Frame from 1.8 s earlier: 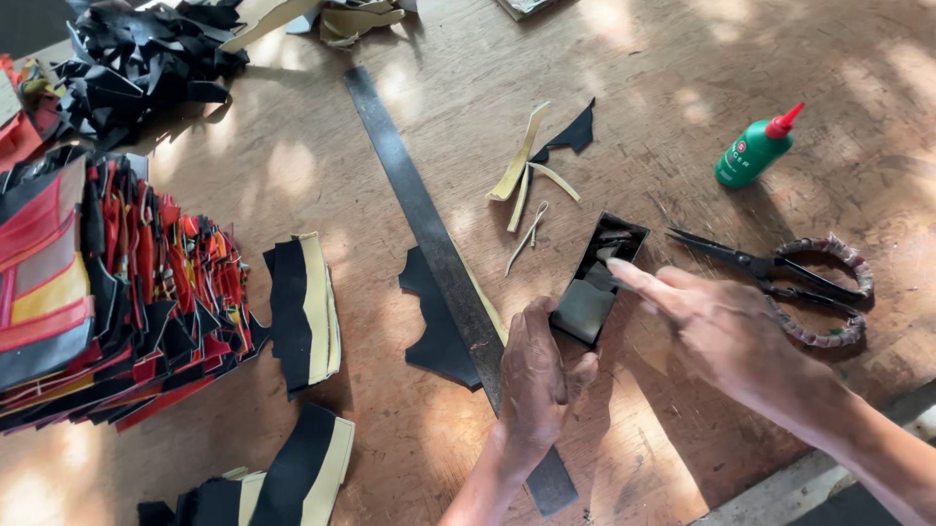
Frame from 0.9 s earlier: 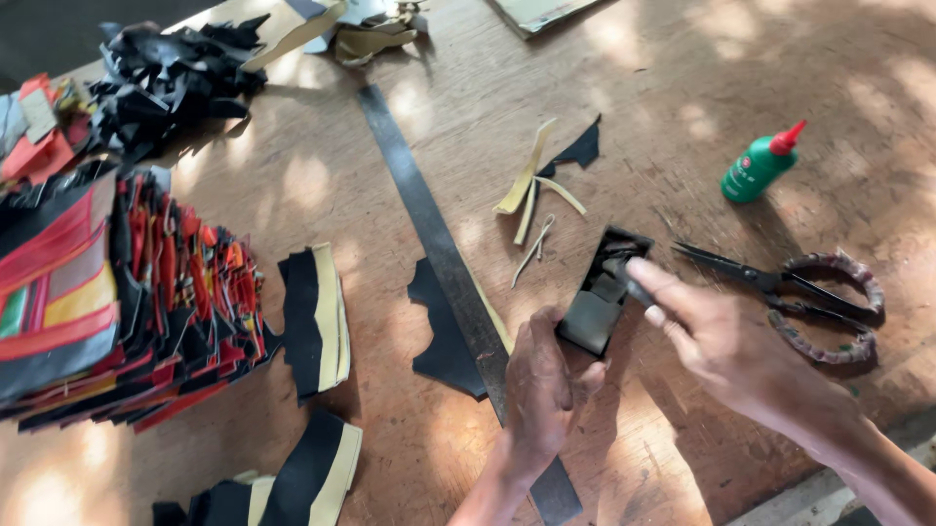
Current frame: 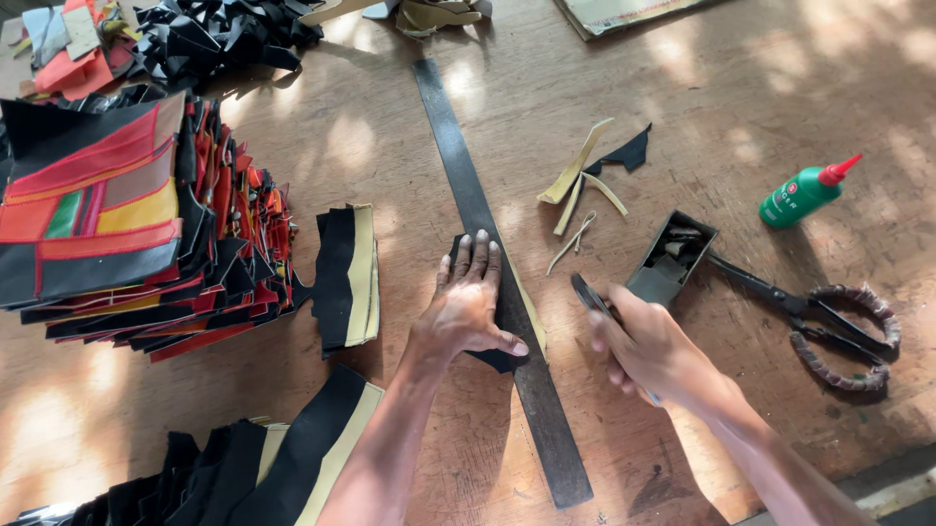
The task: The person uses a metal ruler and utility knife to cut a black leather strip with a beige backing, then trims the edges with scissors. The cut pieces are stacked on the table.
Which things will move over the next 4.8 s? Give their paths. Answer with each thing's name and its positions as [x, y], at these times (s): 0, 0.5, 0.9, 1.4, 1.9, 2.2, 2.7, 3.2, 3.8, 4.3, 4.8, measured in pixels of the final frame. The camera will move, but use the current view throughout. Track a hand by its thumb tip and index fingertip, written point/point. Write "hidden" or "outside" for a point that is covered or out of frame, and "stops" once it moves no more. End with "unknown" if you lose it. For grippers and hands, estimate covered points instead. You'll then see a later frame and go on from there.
utility knife: [600, 307] [514, 242] [512, 242] [538, 307] [562, 394] [554, 308] [504, 235] [523, 278] [558, 389] [530, 254] [509, 238]
left hand: [525, 359]/[488, 241] [533, 357]/[494, 238] [535, 354]/[497, 237] [542, 326]/[509, 254] [532, 335]/[501, 250] [540, 363]/[494, 246] [537, 361]/[502, 243] [542, 346]/[522, 262] [544, 319]/[514, 253] [536, 361]/[497, 244] [537, 364]/[500, 246]
right hand: [589, 312]/[597, 323] [511, 231]/[510, 244] [507, 245]/[515, 249] [541, 307]/[539, 302] [566, 401]/[570, 409] [561, 312]/[564, 303] [503, 232]/[510, 234] [524, 282]/[539, 263] [564, 396]/[567, 393] [536, 258]/[538, 248] [507, 241]/[518, 232]

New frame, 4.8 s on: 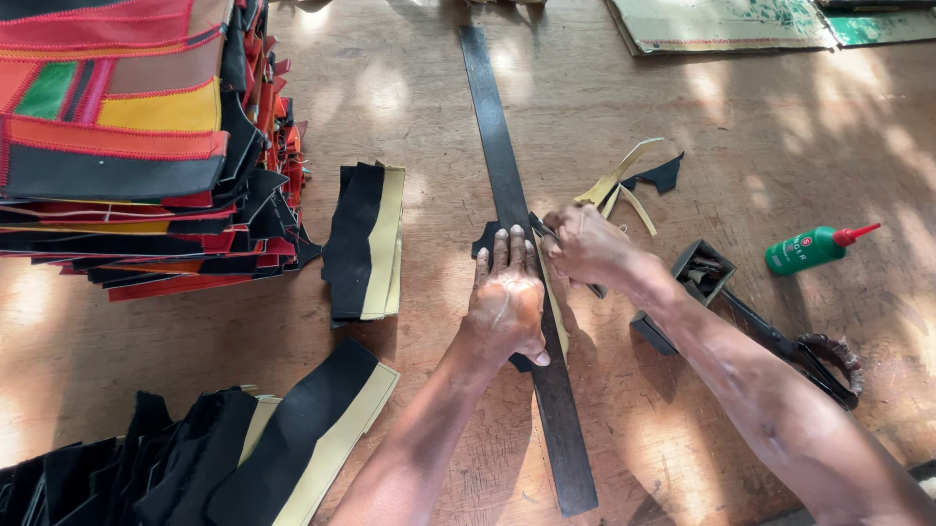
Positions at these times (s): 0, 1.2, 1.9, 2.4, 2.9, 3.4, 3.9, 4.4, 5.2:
utility knife: [550, 235] [585, 292] [556, 249] [581, 374] [593, 344] [592, 329] [616, 414] [616, 414] hidden
scissors with wrapped handles: [797, 351] [797, 351] [797, 351] [797, 351] [797, 351] [797, 351] [782, 347] [755, 399] [689, 325]
black and beige leather piece: [529, 300] [529, 300] [529, 300] [529, 300] [529, 300] [514, 303] [669, 300] [688, 355] [593, 333]
left hand: [543, 367]/[525, 241] [544, 369]/[521, 241] [546, 369]/[522, 243] [545, 368]/[520, 244] [542, 347]/[492, 243] [507, 313]/[481, 309] [622, 319]/[619, 311] [654, 374]/[627, 323] [572, 366]/[566, 335]
right hand: [540, 238]/[545, 230] [590, 298]/[587, 302] [556, 261]/[554, 259] [579, 384]/[584, 406] [589, 356]/[598, 314] [578, 396]/[581, 360] [811, 378]/[821, 347] [759, 440]/[757, 422] [650, 390]/[631, 356]

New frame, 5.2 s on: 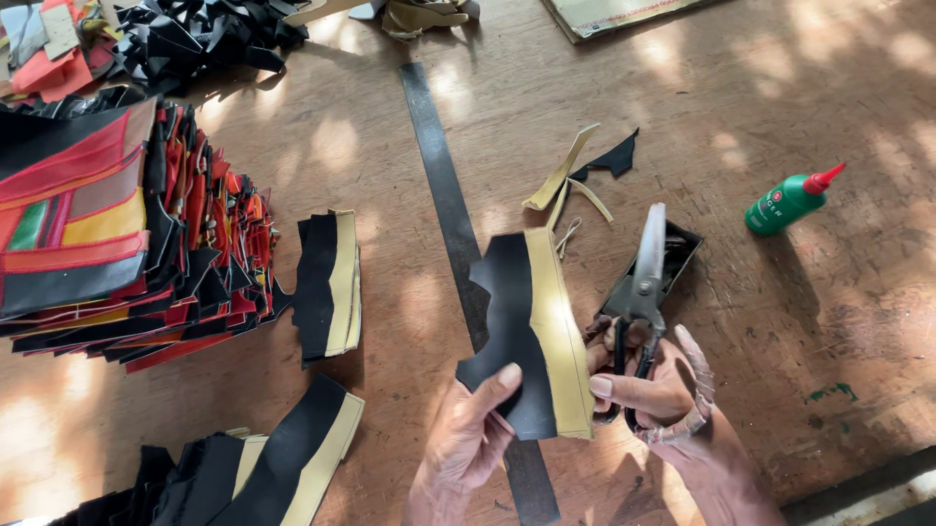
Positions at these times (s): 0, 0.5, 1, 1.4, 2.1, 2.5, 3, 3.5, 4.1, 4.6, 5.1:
scissors with wrapped handles: [641, 310] [621, 310] [583, 320] [586, 322] [565, 403] stops
black and beige leather piece: [529, 336] [512, 342] [485, 334] [486, 344] [423, 270] [427, 274] [431, 271] [433, 270] [448, 275] stops
left hand: [512, 372]/[519, 340] [509, 399]/[532, 377] [511, 384]/[520, 351] [508, 383]/[519, 348] [481, 335]/[483, 322] [485, 336]/[492, 325] [489, 337]/[490, 318] [489, 340]/[490, 320] [502, 348]/[501, 345] [502, 355]/[515, 354] [499, 353]/[499, 326]
right hand: [596, 385]/[583, 352] [579, 389]/[569, 338] [554, 391]/[545, 360] [561, 388]/[558, 361] [543, 447]/[535, 420] [536, 447]/[538, 427] [548, 454]/[549, 427] [552, 447]/[556, 427] [560, 445]/[557, 418] [564, 447]/[560, 429] [555, 458]/[556, 435]

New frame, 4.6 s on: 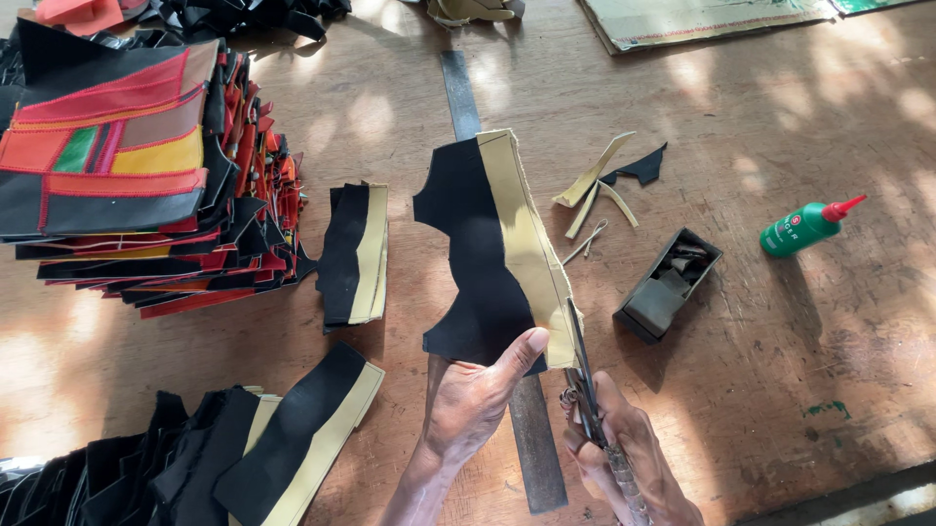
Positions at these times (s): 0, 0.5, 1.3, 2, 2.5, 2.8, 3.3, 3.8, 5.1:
scissors with wrapped handles: [589, 397] [586, 394] [581, 390] [587, 387] [589, 393] [591, 412] [598, 412] [600, 411] [587, 417]
black and beige leather piece: [494, 254] [494, 255] [500, 267] [503, 271] [506, 274] [503, 303] [517, 321] [518, 317] [512, 341]
left hand: [535, 337]/[545, 338] [537, 333]/[536, 307] [540, 340]/[537, 321] [541, 347]/[544, 346] [544, 353]/[537, 332] [465, 322]/[466, 305] [517, 344]/[510, 344] [520, 341]/[524, 336] [513, 332]/[514, 341]
right hand: [588, 431]/[574, 419] [575, 442]/[571, 423] [576, 442]/[580, 376] [579, 436]/[571, 416] [572, 436]/[567, 422] [568, 448]/[572, 439] [573, 444]/[559, 372] [571, 429]/[556, 395] [567, 449]/[567, 388]

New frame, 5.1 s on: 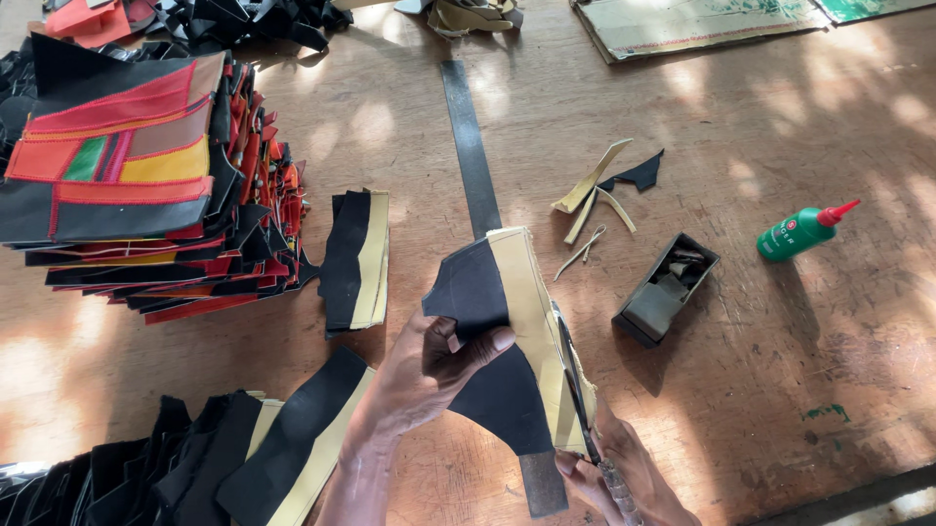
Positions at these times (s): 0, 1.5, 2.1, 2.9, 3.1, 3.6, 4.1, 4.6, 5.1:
black and beige leather piece: [512, 345] [513, 345] [507, 346] [512, 349] [511, 349] [516, 355] [518, 357] [513, 365] [518, 366]
left hand: [513, 336]/[514, 345] [512, 336]/[514, 345] [508, 340]/[513, 342] [510, 340]/[517, 344] [511, 340]/[512, 340] [514, 345]/[519, 351] [520, 350]/[529, 354] [497, 338]/[490, 340] [500, 350]/[510, 353]
right hand: [567, 452]/[567, 392] [582, 454]/[554, 412] [576, 453]/[543, 409] [577, 456]/[558, 431] [577, 457]/[559, 410] [578, 447]/[565, 419] [567, 442]/[562, 398] [574, 454]/[558, 404] [581, 434]/[564, 408]

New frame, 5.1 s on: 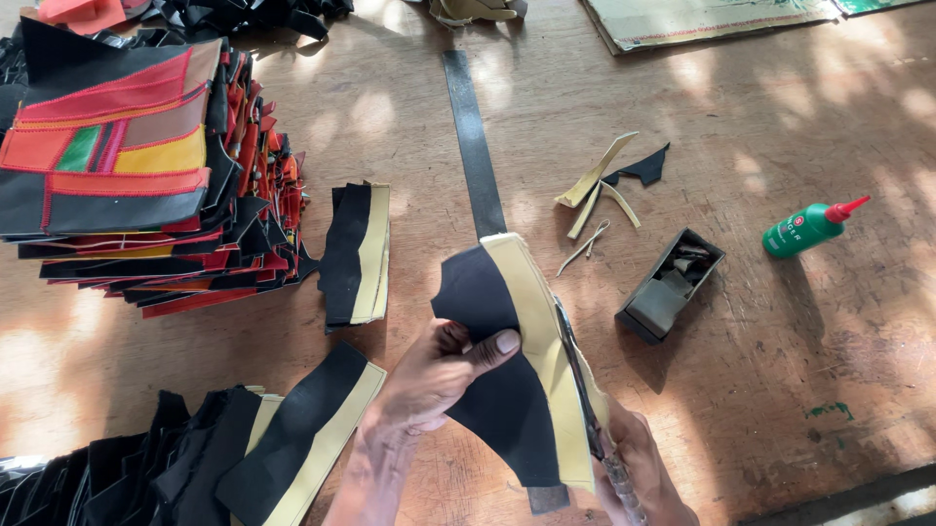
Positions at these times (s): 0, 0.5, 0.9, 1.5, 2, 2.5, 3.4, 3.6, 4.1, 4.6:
scissors with wrapped handles: [592, 419] [605, 420] [606, 419] [605, 421] [598, 401] [596, 399] [602, 405] [603, 407] [601, 408] [598, 378]
black and beige leather piece: [521, 362] [532, 366] [532, 368] [536, 377] [542, 397] [539, 395] [544, 401] [544, 404] [542, 405] [534, 399]
left hand: [503, 347]/[512, 349] [531, 346]/[540, 351] [526, 346]/[539, 348] [506, 380]/[481, 394] [535, 332]/[552, 313] [531, 328]/[548, 313] [543, 339]/[559, 315] [542, 341]/[558, 322] [545, 341]/[557, 331] [526, 338]/[537, 327]
right hand: [583, 431]/[565, 404] [595, 404]/[571, 370] [601, 417]/[570, 381] [575, 449]/[573, 397] [593, 430]/[567, 380] [584, 403]/[558, 387] [623, 410]/[589, 365] [604, 410]/[574, 369] [572, 409]/[582, 389] [574, 392]/[583, 400]

